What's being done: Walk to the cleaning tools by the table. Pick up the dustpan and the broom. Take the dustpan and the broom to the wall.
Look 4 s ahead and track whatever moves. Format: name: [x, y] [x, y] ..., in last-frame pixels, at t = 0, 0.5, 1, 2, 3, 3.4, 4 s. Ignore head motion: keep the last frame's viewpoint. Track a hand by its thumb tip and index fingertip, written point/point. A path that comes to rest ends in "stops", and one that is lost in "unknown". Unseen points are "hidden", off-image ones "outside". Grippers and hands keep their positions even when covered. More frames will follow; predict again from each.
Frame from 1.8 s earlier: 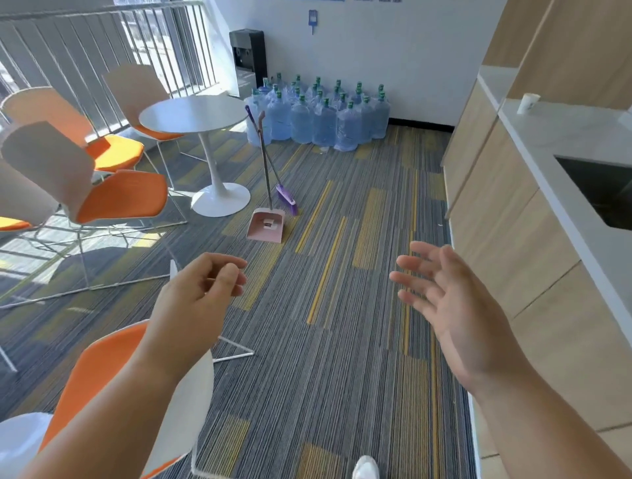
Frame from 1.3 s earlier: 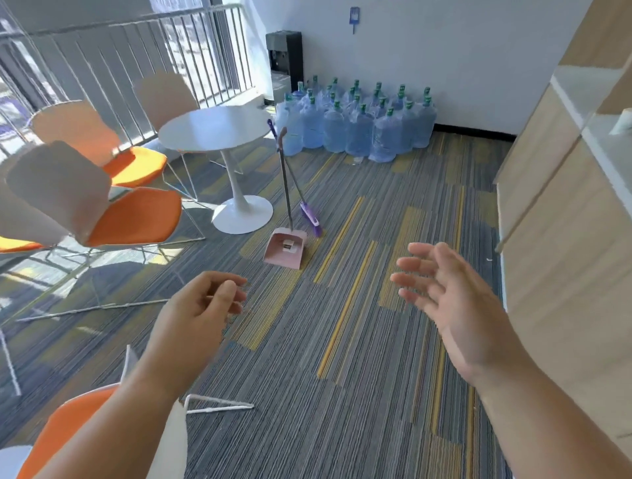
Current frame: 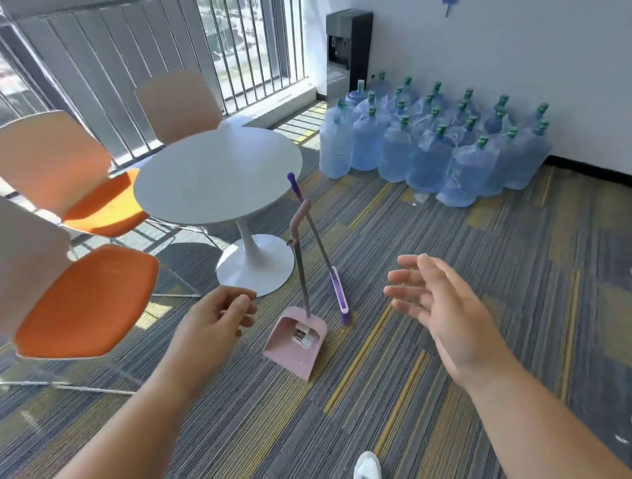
pink long-handled dustpan: [298, 334] [298, 334] [298, 334] [301, 213] [308, 197] [316, 192] [348, 162]
purple broom: [329, 265] [329, 265] [329, 265] [329, 265] [337, 260] [338, 213] [372, 203]
left hand: [241, 298]/[256, 297] [295, 217]/[305, 219] [300, 197]/[315, 208] [282, 204]/[293, 201] [286, 187]/[298, 206] [288, 170]/[295, 191] [330, 134]/[328, 154]
right hand: [423, 257]/[397, 261] [380, 156]/[368, 171] [331, 147]/[330, 151] [301, 168]/[299, 170] [325, 192]/[323, 190] [337, 132]/[338, 127] [392, 112]/[395, 115]

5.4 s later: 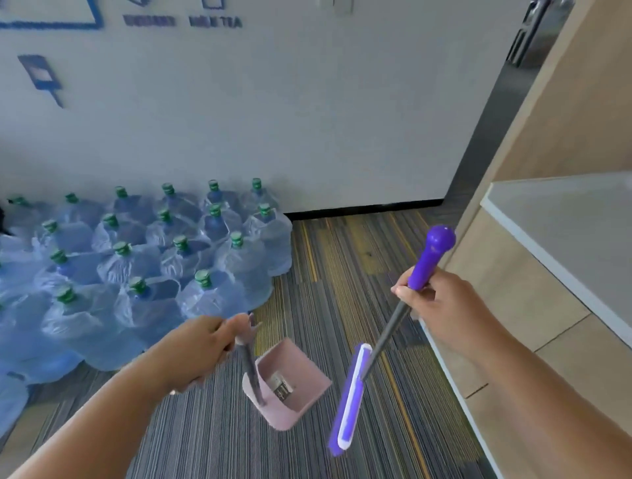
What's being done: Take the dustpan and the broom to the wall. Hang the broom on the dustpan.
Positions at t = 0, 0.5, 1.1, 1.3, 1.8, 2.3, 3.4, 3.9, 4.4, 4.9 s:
pink long-handled dustpan: [279, 381] [344, 243] [337, 172] [331, 156] [333, 142] [326, 147] [322, 149] [322, 147] [320, 146] [318, 145]
purple broom: [382, 342] [407, 203] [378, 143] [368, 129] [358, 121] [346, 131] [338, 137] [337, 137] [331, 134] [321, 117]
left hand: [243, 314]/[227, 351] [316, 208]/[307, 231] [319, 152]/[316, 166] [318, 138]/[313, 149] [319, 133]/[312, 133] [316, 141]/[309, 140] [309, 138]/[306, 140] [314, 139]/[312, 136] [298, 139]/[300, 135] [301, 139]/[303, 135]
right hand: [396, 289]/[398, 292] [411, 192]/[411, 193] [384, 137]/[383, 137] [375, 125]/[373, 124] [361, 124]/[359, 124] [350, 135]/[348, 135] [344, 139]/[342, 139] [340, 138]/[340, 140] [336, 133]/[338, 134] [322, 118]/[323, 117]

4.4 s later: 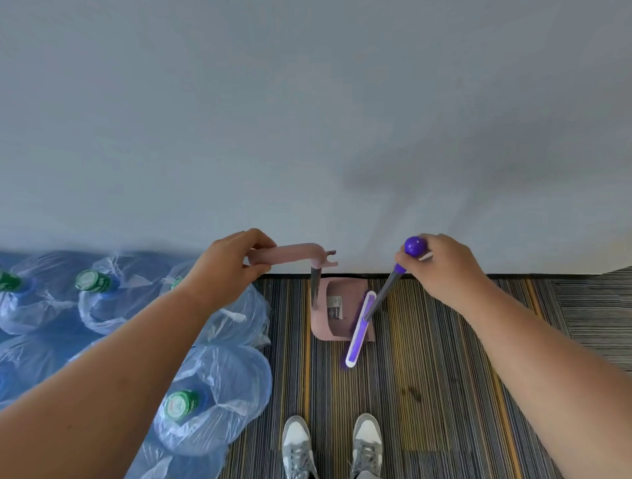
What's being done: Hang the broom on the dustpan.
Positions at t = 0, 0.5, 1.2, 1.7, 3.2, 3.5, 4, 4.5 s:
pink long-handled dustpan: [334, 304] [324, 302] [322, 300] [322, 301] [357, 317] [355, 322] [364, 295] [363, 289]
purple broom: [377, 301] [340, 284] [323, 278] [325, 283] [351, 306] [353, 302] [358, 273] [359, 266]
left hand: [263, 266]/[271, 249] [271, 269]/[279, 252] [269, 261]/[275, 244] [268, 260]/[274, 243] [333, 219]/[337, 233] [347, 206]/[348, 218] [362, 185]/[360, 205] [358, 190]/[359, 200]
right hand: [399, 254]/[405, 258] [352, 224]/[359, 214] [332, 219]/[341, 209] [325, 227]/[333, 213] [377, 294]/[379, 265] [358, 261]/[363, 248] [360, 240]/[364, 232] [368, 231]/[371, 226]

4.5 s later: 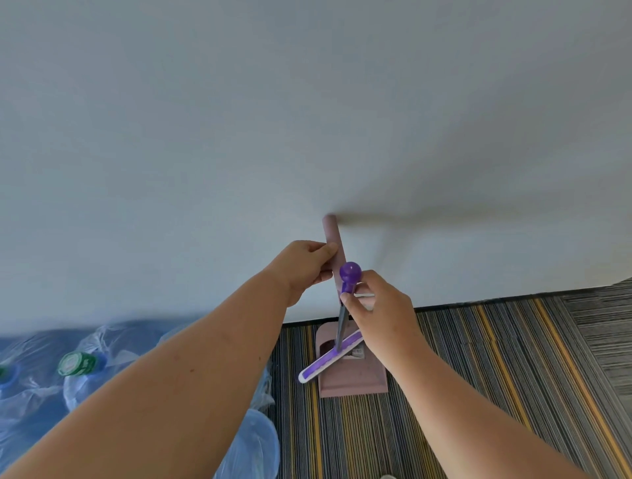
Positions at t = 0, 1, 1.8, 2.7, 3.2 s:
pink long-handled dustpan: [349, 356] [342, 362] [340, 363] [341, 375] [345, 382]
purple broom: [341, 331] [344, 332] [341, 334] [342, 344] [346, 350]
left hand: [332, 248]/[336, 256] [262, 267]/[269, 267] [259, 289]/[266, 289] [252, 293]/[259, 293] [255, 296]/[263, 296]
right hand: [345, 292]/[349, 286] [363, 291]/[369, 285] [348, 275]/[360, 286] [349, 279]/[361, 292] [347, 283]/[367, 275]

